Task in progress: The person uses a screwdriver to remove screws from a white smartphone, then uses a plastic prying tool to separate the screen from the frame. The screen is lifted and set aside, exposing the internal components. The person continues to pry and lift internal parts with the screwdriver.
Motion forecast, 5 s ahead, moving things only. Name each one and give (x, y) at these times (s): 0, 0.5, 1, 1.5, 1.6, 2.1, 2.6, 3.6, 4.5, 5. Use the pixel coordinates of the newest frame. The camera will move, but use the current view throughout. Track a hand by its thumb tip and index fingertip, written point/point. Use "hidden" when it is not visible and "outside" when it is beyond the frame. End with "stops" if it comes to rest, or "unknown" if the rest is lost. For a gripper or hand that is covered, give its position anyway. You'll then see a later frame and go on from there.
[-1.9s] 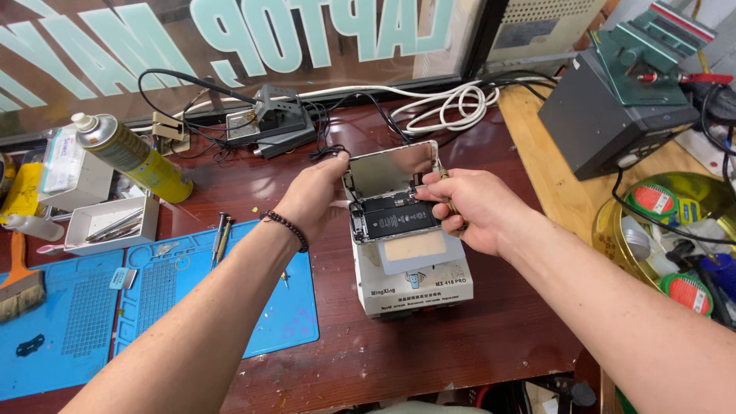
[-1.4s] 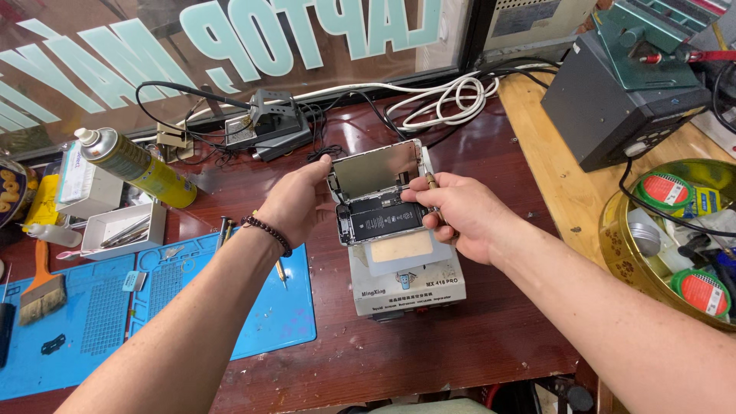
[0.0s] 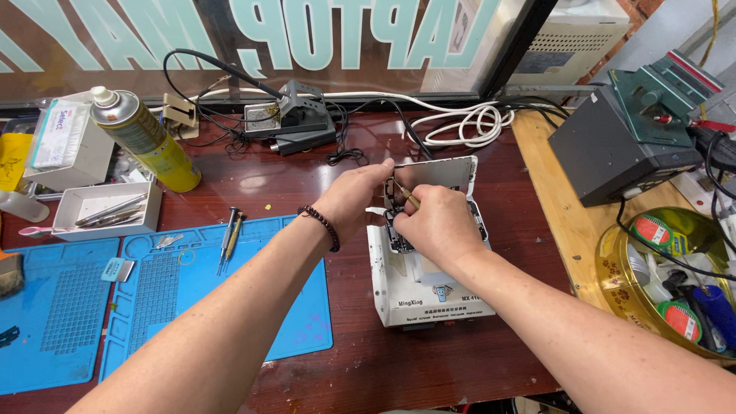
brass-handled screwdriver: (409, 197) (403, 192) (394, 189) (398, 195) (401, 197) (404, 199) (395, 195) hidden (404, 193) (399, 197)
left hand: (389, 160)/(406, 178) (387, 161)/(398, 183) (383, 160)/(399, 179) (381, 163)/(395, 183) (380, 162)/(394, 183) (389, 176)/(397, 181) (384, 177)/(394, 183) (391, 175)/(398, 180) stops
right hand: (405, 214)/(412, 217) (404, 220)/(412, 213) (399, 221)/(409, 213) (403, 213)/(406, 212) (403, 216)/(407, 215) (402, 214)/(409, 220) (399, 216)/(404, 210) (419, 232)/(413, 221) (406, 215)/(412, 217) (404, 215)/(412, 216)

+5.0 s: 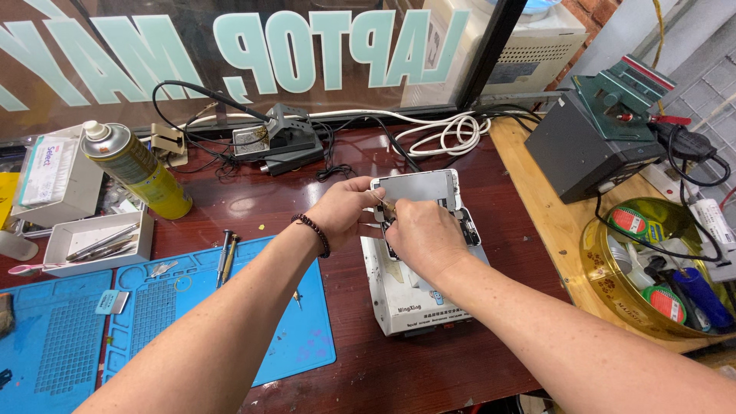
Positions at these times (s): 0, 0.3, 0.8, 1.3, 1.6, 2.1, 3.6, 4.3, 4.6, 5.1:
white smartphone screen assembly: (415, 189) (411, 189) (361, 137) (438, 165) (473, 156) (458, 176) (450, 218) (466, 201) stops
open smartphone body with black battery: (466, 228) (466, 228) (466, 228) (466, 228) (466, 228) (411, 230) (377, 199) (415, 208) (411, 206) (409, 207)
brass-handled screwdriver: (389, 207) (433, 196) (494, 184) (469, 148) (503, 162) (488, 181) (477, 219) (467, 205) (461, 197) (458, 196)
left hand: (384, 190)/(392, 192) (378, 186)/(387, 188) (310, 141)/(315, 153) (357, 139)/(375, 150) (366, 222)/(358, 241) (393, 246)/(373, 245) (346, 186)/(353, 187) (404, 216)/(406, 210) (403, 219)/(406, 209) (400, 219)/(403, 205)
right hand: (396, 224)/(403, 225) (423, 207)/(429, 215) (480, 193)/(477, 197) (454, 153)/(454, 160) (487, 162)/(489, 171) (474, 182)/(480, 186) (455, 229)/(457, 232) (451, 215)/(443, 219) (449, 209)/(441, 216) (442, 205)/(434, 212)

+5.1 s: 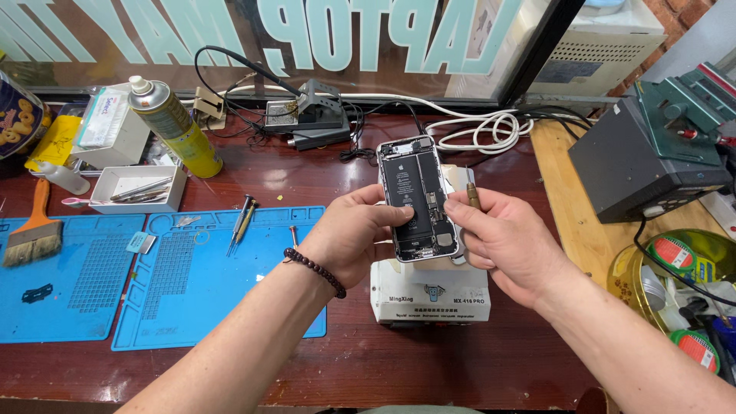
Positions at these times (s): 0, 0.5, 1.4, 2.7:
white smartphone screen assembly: (451, 190) (451, 190) (451, 190) (447, 218)
open smartphone body with black battery: (417, 199) (411, 202) (407, 210) (384, 216)
brass-handled screwdriver: (473, 195) (467, 200) (459, 207) (480, 206)
left hand: (407, 211)/(413, 197) (406, 212)/(409, 203) (404, 218)/(404, 207) (377, 217)/(383, 212)
right hand: (453, 203)/(444, 209) (446, 207)/(439, 214) (439, 215)/(433, 225) (458, 222)/(473, 217)

